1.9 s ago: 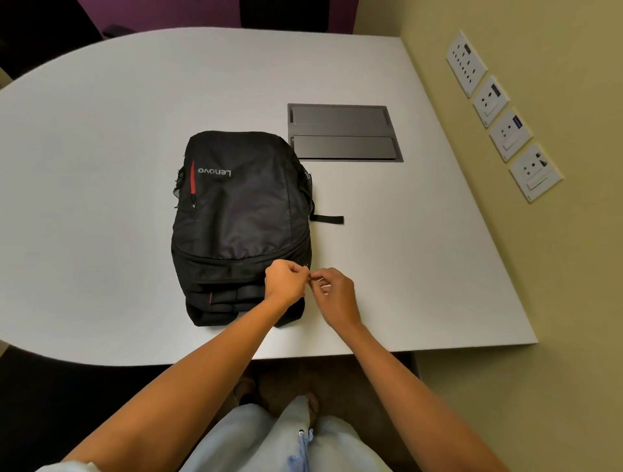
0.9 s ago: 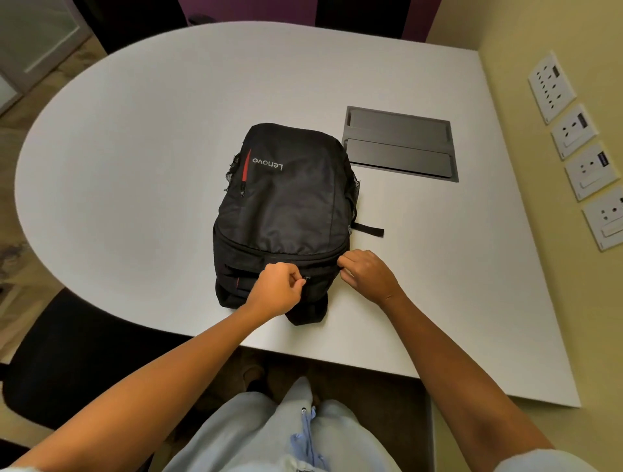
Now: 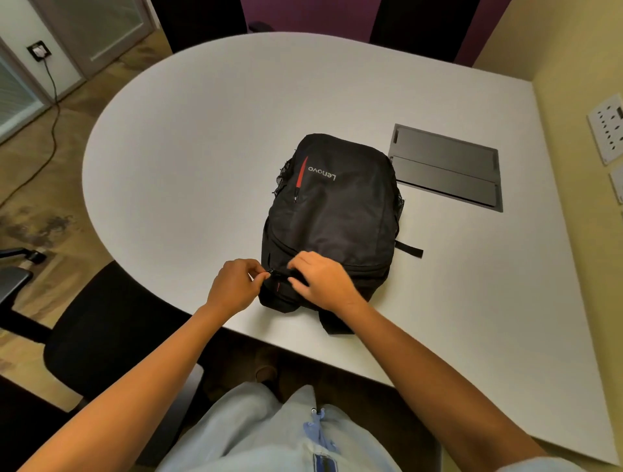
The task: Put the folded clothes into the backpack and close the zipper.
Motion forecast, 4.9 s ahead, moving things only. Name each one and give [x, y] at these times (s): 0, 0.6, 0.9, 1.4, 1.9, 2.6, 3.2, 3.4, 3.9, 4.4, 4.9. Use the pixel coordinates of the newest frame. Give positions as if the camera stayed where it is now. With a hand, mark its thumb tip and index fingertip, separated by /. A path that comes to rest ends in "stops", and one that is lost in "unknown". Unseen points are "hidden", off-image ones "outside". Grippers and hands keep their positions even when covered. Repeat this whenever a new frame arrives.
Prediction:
black Lenovo backpack: [333, 222] [329, 220] [329, 218] [332, 221] [333, 222] [336, 224] [340, 234] [350, 235] [386, 245] [421, 234] [407, 203]
left hand: [268, 273]/[266, 277] [258, 256]/[255, 261] [253, 236]/[249, 238] [258, 213]/[253, 214] [262, 209]/[256, 207] [321, 266]/[314, 268] [328, 313]/[327, 294] [351, 302]/[350, 287] [466, 191]/[453, 187] [517, 88]/[506, 93] [474, 52]/[466, 61]
right hand: [293, 280]/[295, 270] [282, 267]/[287, 267] [289, 266]/[290, 266] [294, 268]/[298, 266] [297, 268]/[299, 268] [355, 270]/[353, 268] [361, 276]/[358, 273] [397, 260]/[391, 253] [509, 194]/[503, 185] [519, 152]/[522, 149] [483, 159]/[504, 152]

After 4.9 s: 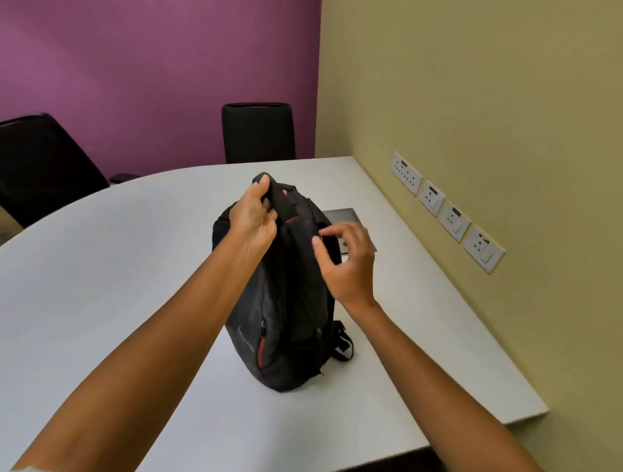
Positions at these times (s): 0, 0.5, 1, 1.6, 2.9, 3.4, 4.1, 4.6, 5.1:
black Lenovo backpack: [282, 290] [266, 274] [273, 273] [288, 274] [462, 251] [460, 252] [464, 251] [451, 267] [451, 267]
left hand: [272, 180]/[273, 184] [225, 187]/[230, 195] [251, 217]/[249, 220] [261, 217]/[262, 234] [465, 231]/[430, 208] [459, 272]/[430, 248] [436, 309]/[420, 286] [352, 353]/[339, 334] [262, 405]/[252, 381]
right hand: [311, 242]/[322, 233] [280, 261]/[318, 236] [277, 282]/[319, 241] [315, 262]/[327, 247] [503, 243]/[526, 250] [473, 251]/[482, 230] [460, 278]/[486, 256] [424, 336]/[440, 316] [354, 379]/[358, 361]

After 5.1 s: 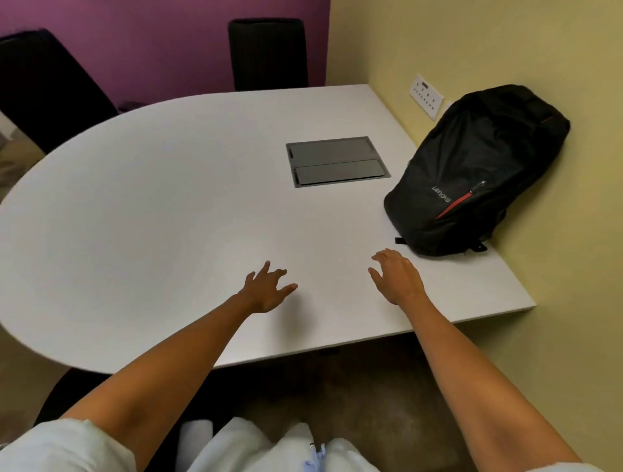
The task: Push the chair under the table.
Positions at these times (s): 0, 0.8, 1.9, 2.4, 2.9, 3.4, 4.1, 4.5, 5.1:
black office chair with grey armrests: [107, 414] [107, 414] [107, 414] outside outside outside outside outside outside
left hand: [294, 283]/[283, 269] [186, 448]/[177, 412] outside outside outside outside outside outside outside
right hand: [372, 266]/[375, 254] [266, 384]/[267, 373] outside unknown

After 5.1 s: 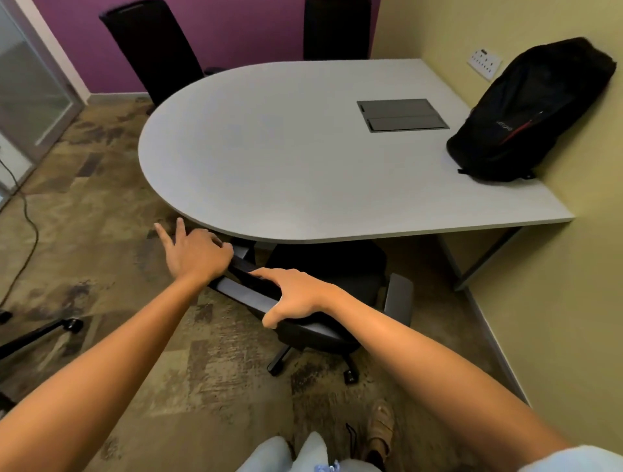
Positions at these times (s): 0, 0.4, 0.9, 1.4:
black office chair with grey armrests: [316, 297] [331, 293] [359, 271] [388, 240]
left hand: [229, 242]/[220, 247] [324, 283]/[312, 270] [348, 268]/[349, 239] [388, 237]/[381, 217]
right hand: [268, 321]/[255, 269] [341, 310]/[309, 266] [375, 274]/[359, 239] [417, 236]/[399, 217]

